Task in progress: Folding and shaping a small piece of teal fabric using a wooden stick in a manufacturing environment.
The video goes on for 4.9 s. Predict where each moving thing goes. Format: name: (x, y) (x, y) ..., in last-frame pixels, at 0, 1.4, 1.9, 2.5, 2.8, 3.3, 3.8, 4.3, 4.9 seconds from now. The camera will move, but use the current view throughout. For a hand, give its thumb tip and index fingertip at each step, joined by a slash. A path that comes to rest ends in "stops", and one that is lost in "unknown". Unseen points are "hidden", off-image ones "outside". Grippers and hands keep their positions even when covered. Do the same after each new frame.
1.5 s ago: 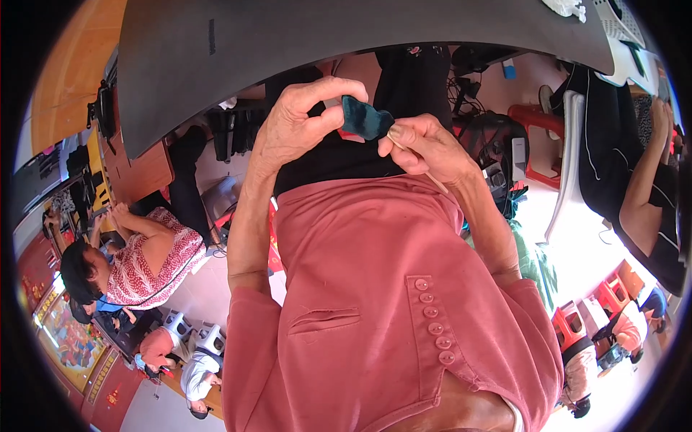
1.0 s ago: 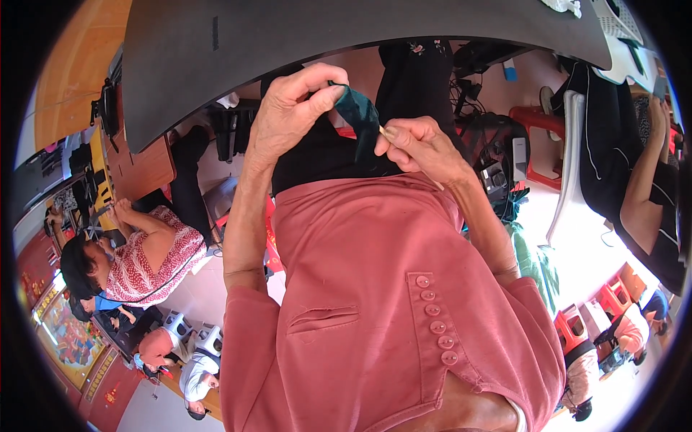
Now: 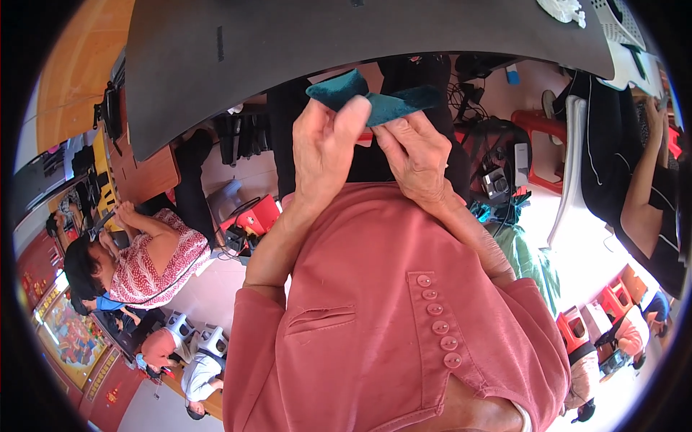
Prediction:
teal velvet fabric piece: (373, 103) (378, 108) (383, 90) (385, 96) (385, 100) (393, 98) stops
left hand: (362, 106)/(356, 96) (367, 104)/(366, 110) (371, 96)/(363, 75) (376, 104)/(365, 108) (375, 109)/(364, 112) (382, 113)/(369, 125) (383, 112)/(373, 123) (382, 119)/(370, 127) (387, 118)/(372, 128)
right hand: (380, 125)/(379, 112) (386, 134)/(384, 134) (397, 120)/(395, 120) (390, 121)/(389, 118) (389, 124)/(391, 126) (391, 124)/(390, 132) (389, 126)/(380, 138) (400, 116)/(399, 119) (403, 113)/(383, 132)

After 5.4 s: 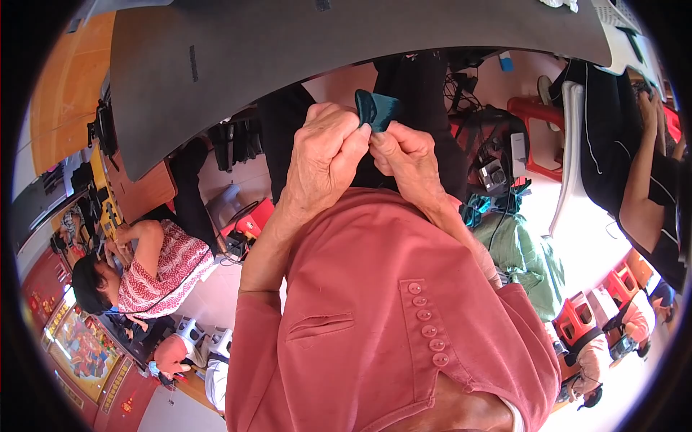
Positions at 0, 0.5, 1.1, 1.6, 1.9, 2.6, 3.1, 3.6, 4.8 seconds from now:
teal velvet fabric piece: (375, 110) (384, 113) (379, 109) (387, 114) (376, 123) (370, 122) (372, 98) (355, 116) (373, 125)
thin wooden stick: hidden hidden hidden hidden hidden hidden (392, 129) (393, 195) hidden
left hand: (366, 130)/(353, 141) (374, 135)/(358, 144) (374, 136)/(357, 145) (372, 139)/(358, 145) (340, 107)/(354, 96) (353, 98)/(367, 94) (347, 99)/(361, 92) (343, 86)/(350, 88) (352, 115)/(338, 127)
right hand: (377, 133)/(374, 154) (387, 129)/(379, 146) (379, 132)/(374, 148) (397, 127)/(380, 151) (390, 133)/(373, 159) (386, 137)/(370, 166) (396, 125)/(400, 81) (378, 132)/(363, 125) (385, 138)/(376, 127)

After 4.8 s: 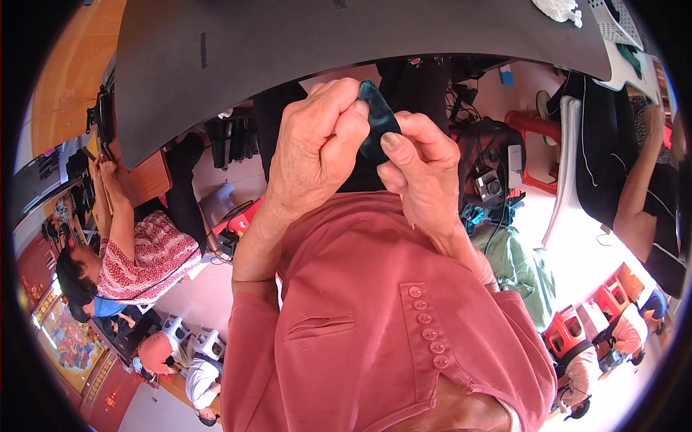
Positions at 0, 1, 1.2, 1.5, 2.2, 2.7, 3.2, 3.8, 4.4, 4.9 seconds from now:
teal velvet fabric piece: (377, 121) (375, 114) (372, 124) (392, 113) (386, 115) (377, 115) (379, 127) (377, 129) (372, 136) (376, 120)
thin wooden stick: hidden (386, 181) (387, 179) (395, 170) (392, 184) (392, 150) (400, 156) (404, 152) hidden hidden
left hand: (357, 110)/(342, 121) (359, 107)/(348, 111) (360, 102)/(353, 105) (374, 111)/(366, 111) (378, 73)/(382, 88) (369, 78)/(383, 78) (365, 83)/(385, 93) (358, 80)/(377, 98) (373, 101)/(383, 99) (352, 78)/(376, 92)
right hand: (389, 135)/(380, 124) (392, 123)/(397, 137) (394, 124)/(398, 136) (408, 114)/(407, 124) (397, 119)/(397, 129) (396, 148)/(393, 123) (398, 162)/(395, 148) (399, 159)/(403, 144) (396, 154)/(380, 169) (396, 138)/(395, 124)

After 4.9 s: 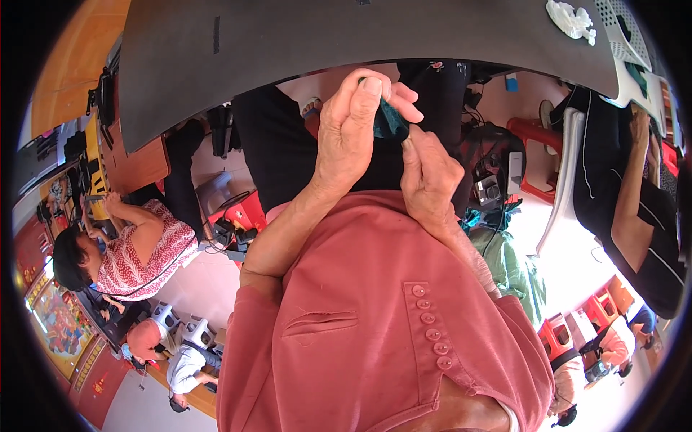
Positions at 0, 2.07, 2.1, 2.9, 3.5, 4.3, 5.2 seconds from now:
teal velvet fabric piece: (389, 121) (398, 122) (399, 123) (393, 135) (406, 108) (359, 104) (376, 124)
thin wooden stick: hidden hidden hidden hidden hidden (440, 139) (410, 119)
left hand: (370, 78)/(392, 93) (393, 122)/(416, 112) (392, 123)/(414, 109) (418, 124)/(420, 105) (411, 97)/(421, 110) (319, 78)/(328, 81) (326, 94)/(332, 81)
right hand: (406, 140)/(406, 126) (407, 130)/(411, 118) (407, 130)/(413, 118) (415, 132)/(395, 157) (402, 130)/(388, 144) (425, 137)/(435, 141) (384, 112)/(368, 122)

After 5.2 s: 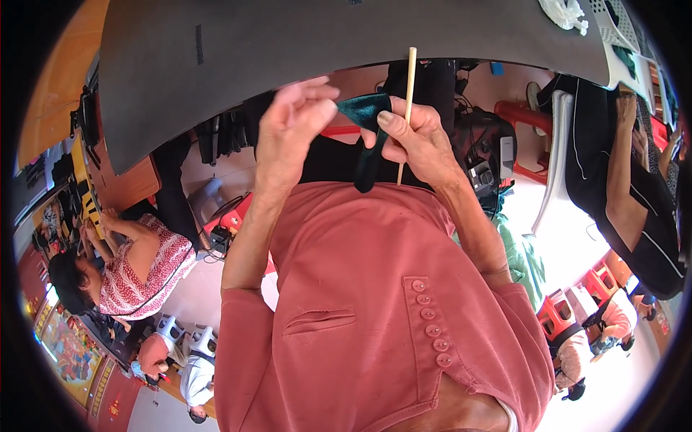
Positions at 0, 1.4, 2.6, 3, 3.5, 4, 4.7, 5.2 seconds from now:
teal velvet fabric piece: (372, 124) (382, 118) (382, 110) (386, 113) (361, 116) (397, 116) (423, 109) (405, 120)
thin wooden stick: (407, 117) (445, 108) (453, 115) (452, 112) (467, 112) (445, 124) (464, 131) (475, 140)
left hand: (319, 97)/(323, 82) (370, 123)/(371, 100) (365, 114)/(371, 100) (372, 120)/(378, 105) (337, 97)/(345, 85) (353, 88)/(384, 83) (383, 108)/(404, 98) (388, 125)/(401, 109)
right hand: (380, 112)/(363, 122) (401, 103)/(394, 98) (397, 117)/(397, 107) (394, 127)/(399, 102) (430, 94)/(418, 89) (411, 112)/(410, 115) (464, 96)/(462, 108) (452, 118)/(453, 135)

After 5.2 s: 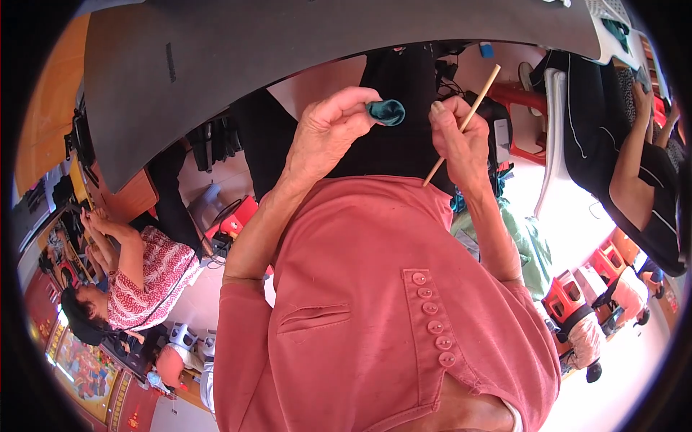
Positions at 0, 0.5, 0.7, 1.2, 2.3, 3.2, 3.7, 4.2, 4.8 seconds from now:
teal velvet fabric piece: (386, 112) (428, 114) (434, 107) (397, 108) (384, 106) (391, 104) (395, 98) (383, 104) (391, 87)
thin wooden stick: (462, 126) (458, 115) (457, 118) (437, 127) (423, 127) (406, 105) (412, 102) hidden hidden
left hand: (368, 119)/(380, 101) (346, 85)/(365, 82) (389, 113)/(395, 108) (394, 115)/(388, 110) (382, 93)/(380, 96) (384, 85)/(383, 92) (380, 92)/(366, 109) (358, 69)/(366, 54) (362, 92)/(366, 79)
right hand: (435, 106)/(438, 123) (437, 115)/(422, 109) (452, 104)/(435, 92) (427, 90)/(424, 101) (428, 131)/(420, 133) (408, 109)/(402, 89) (414, 105)/(413, 84) (398, 111)/(394, 93) (405, 93)/(401, 75)

